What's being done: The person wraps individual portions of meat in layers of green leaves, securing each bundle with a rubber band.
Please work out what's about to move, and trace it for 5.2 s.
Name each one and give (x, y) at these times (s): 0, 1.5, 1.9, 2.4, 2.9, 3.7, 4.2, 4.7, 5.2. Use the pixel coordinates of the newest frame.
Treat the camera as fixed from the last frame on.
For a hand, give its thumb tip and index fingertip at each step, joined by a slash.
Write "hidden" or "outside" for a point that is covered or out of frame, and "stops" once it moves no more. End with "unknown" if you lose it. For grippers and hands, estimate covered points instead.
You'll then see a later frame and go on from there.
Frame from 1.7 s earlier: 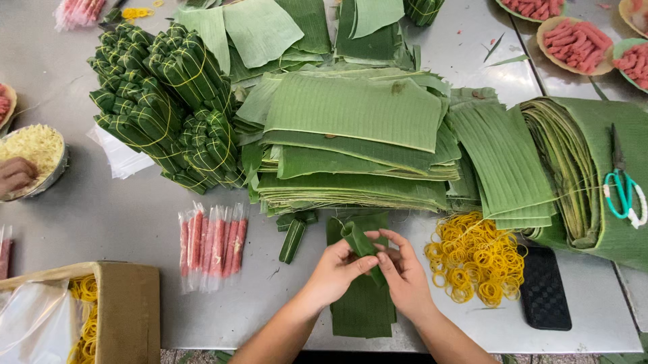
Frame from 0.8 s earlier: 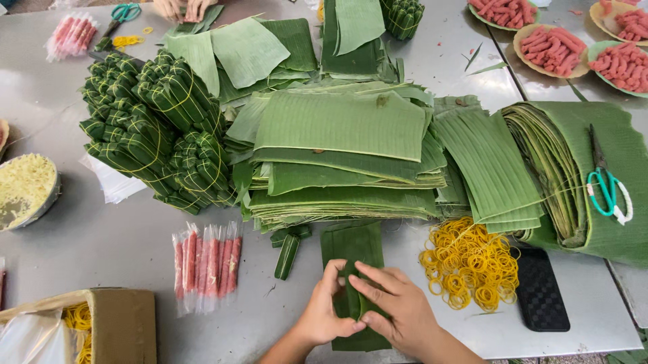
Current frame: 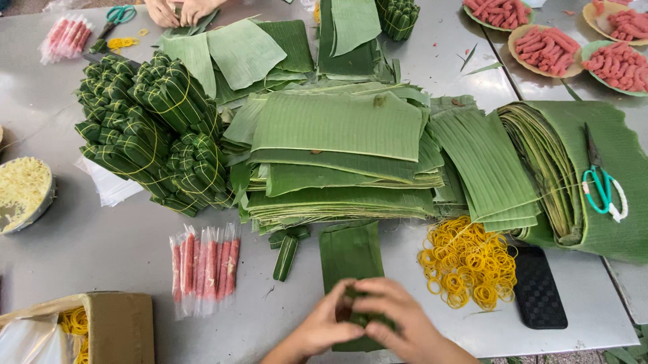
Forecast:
banana-leaf parcel: (360, 306) (371, 317) (374, 316) (345, 293) (286, 262) (347, 296) (309, 300) (300, 274) (302, 258)
yellow rubber band: hidden hidden (417, 273) (350, 301) (320, 295) (341, 297) (307, 300) hidden hidden
left hand: (364, 328)/(359, 284) (375, 358)/(369, 284) (378, 357)/(373, 283) (347, 328)/(331, 266) (284, 280)/(298, 251) (361, 330)/(337, 260) (307, 328)/(300, 267) (293, 292)/(299, 249) (307, 271)/(281, 226)
right hand: (370, 329)/(362, 307) (489, 259)/(488, 252) (416, 282)/(416, 272) (375, 325)/(369, 321) (344, 352)/(344, 333) (356, 310)/(345, 279) (325, 230)/(327, 227) (311, 153)/(315, 150) (315, 155)/(316, 152)

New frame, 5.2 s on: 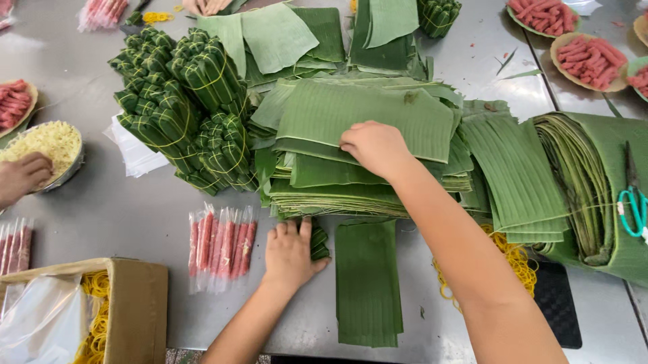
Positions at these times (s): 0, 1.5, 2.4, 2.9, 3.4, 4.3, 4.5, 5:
banana-leaf parcel: (319, 250) hidden hidden hidden (291, 268) stops
light green banana leaf sheet: (367, 119) (349, 190) (368, 207) (277, 234) (356, 271) (293, 239) (332, 253) (308, 237)
left hand: (324, 263)/(302, 217) (256, 220)/(303, 214) (277, 235)/(305, 222) (262, 232)/(266, 221) (344, 276)/(316, 247) (282, 240)/(306, 226) (348, 261)/(356, 246) (320, 247)/(317, 234)
right hand: (345, 148)/(345, 146) (404, 229)/(388, 215) (389, 252)/(386, 268) (440, 268)/(441, 280) (444, 332)/(432, 340) (410, 288)/(395, 286) (363, 306)/(360, 305) (511, 262)/(514, 253)

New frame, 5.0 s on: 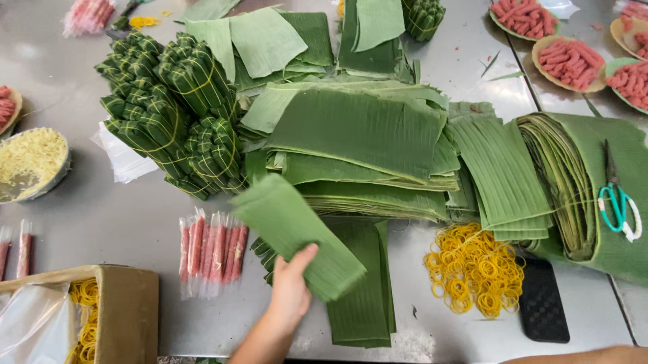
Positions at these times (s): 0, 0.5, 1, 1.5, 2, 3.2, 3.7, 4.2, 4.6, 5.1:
light green banana leaf sheet: (299, 238) (324, 244) (342, 267) (383, 293) (361, 327) (352, 262) (357, 270) (359, 266) (357, 267) (352, 258)
plastic-wrapped pink meat stick: (240, 252) (240, 252) (240, 252) (240, 252) (240, 252) (328, 277) (352, 286) (358, 284) hidden hidden
left hand: (311, 247)/(308, 234) (340, 260)/(344, 252) (344, 288)/(351, 285) (372, 303)/(379, 300) (368, 325)/(368, 316) (329, 282)/(330, 268) (335, 286)/(326, 290) (353, 292)/(351, 282) (354, 290)/(354, 275) (354, 340)/(350, 323)
right hand: (497, 256)/(499, 247) (425, 317)/(410, 301) (513, 287)/(539, 267) (396, 308)/(387, 289) (357, 315)/(371, 302) (355, 292)/(349, 278) (368, 290)/(381, 292) (367, 294)/(364, 278) (366, 290)/(366, 273) (364, 275)/(361, 255)

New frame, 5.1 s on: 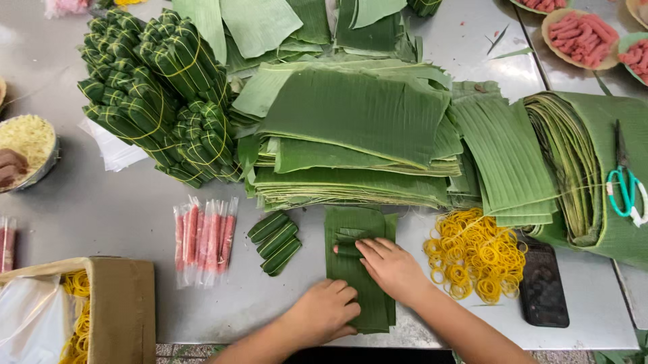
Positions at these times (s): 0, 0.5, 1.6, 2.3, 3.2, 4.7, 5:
dark green banana-leaf wrapper: (359, 283) (357, 281) (356, 252) (352, 218) (369, 303) (373, 315) (384, 313)
left hand: (353, 332)/(349, 315) (352, 296)/(351, 289) (352, 264)/(351, 244) (350, 228)/(349, 204) (357, 335)/(359, 253) (363, 335)/(381, 282) (384, 339)/(386, 278)
right hand: (365, 265)/(361, 245) (367, 298)/(363, 282) (365, 267)/(363, 250) (359, 230)/(359, 208) (374, 331)/(369, 265) (386, 284)/(378, 279) (392, 281)/(383, 280)

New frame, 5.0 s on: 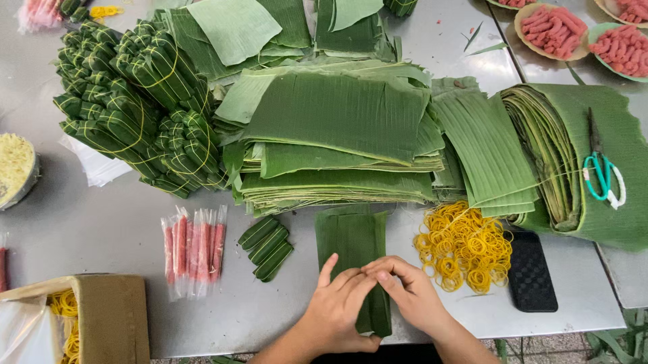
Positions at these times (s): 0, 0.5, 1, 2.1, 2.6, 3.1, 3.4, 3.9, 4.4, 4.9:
dark green banana-leaf wrapper: (373, 306) (364, 292) (354, 288) (292, 262) (335, 278) (338, 310) (284, 279) (277, 264) stops
yellow rubber band: hidden (484, 238) (372, 268) (331, 285) (340, 283) (348, 304) (283, 279) hidden hidden hidden
dark green banana leaf sheet: (336, 114) (336, 114) (336, 114) (336, 114) (336, 114) (336, 114) (336, 114) (338, 110) (335, 192) (369, 135)
left hand: (377, 334)/(375, 273) (371, 324)/(349, 258) (345, 308)/(363, 253) (287, 272)/(305, 238) (353, 304)/(318, 245) (333, 351)/(342, 268) (280, 318)/(277, 242) (258, 268)/(260, 237) (281, 224)/(294, 216) (58, 287)/(84, 287)
right hand: (382, 277)/(374, 276) (481, 239)/(484, 235) (373, 275)/(376, 273) (350, 331)/(352, 321) (357, 293)/(333, 267) (355, 282)/(344, 289) (348, 238)/(346, 235) (355, 147)/(357, 143) (397, 213)/(375, 200) (420, 160)/(401, 140)

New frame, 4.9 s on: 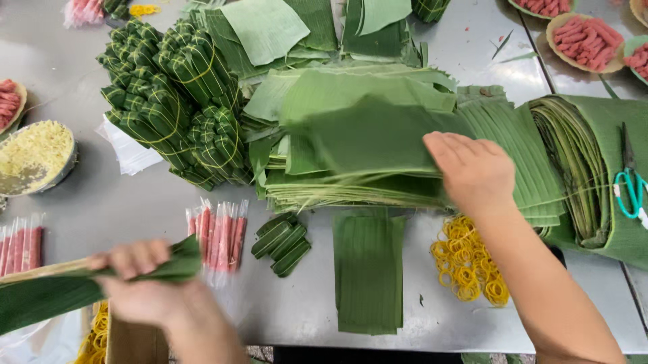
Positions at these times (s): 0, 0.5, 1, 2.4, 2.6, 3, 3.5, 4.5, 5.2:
dark green banana leaf sheet: (390, 136) (372, 130) stops
torn banana leaf strip: (96, 283) (353, 283) (361, 326) (368, 255) stops
plastic-wrapped pink meat stick: (238, 243) (238, 243) (238, 243) (238, 243) (248, 226) (244, 226) (249, 229) (357, 275) (371, 266)
left hand: (93, 264)/(115, 266) (340, 265)/(358, 268) (378, 320)/(378, 313) (254, 232)/(240, 222) (254, 233)/(240, 227) (244, 225)/(229, 228) (250, 226)/(237, 223) (357, 272)/(364, 273) (348, 267)/(349, 270)
right hand: (440, 163)/(422, 142) (350, 296)/(336, 265) (365, 297)/(380, 292) (361, 298)/(353, 276) (361, 296)/(354, 276) (361, 297)/(354, 276) (362, 299)/(355, 278) (380, 294)/(364, 278) (397, 272)/(396, 287)

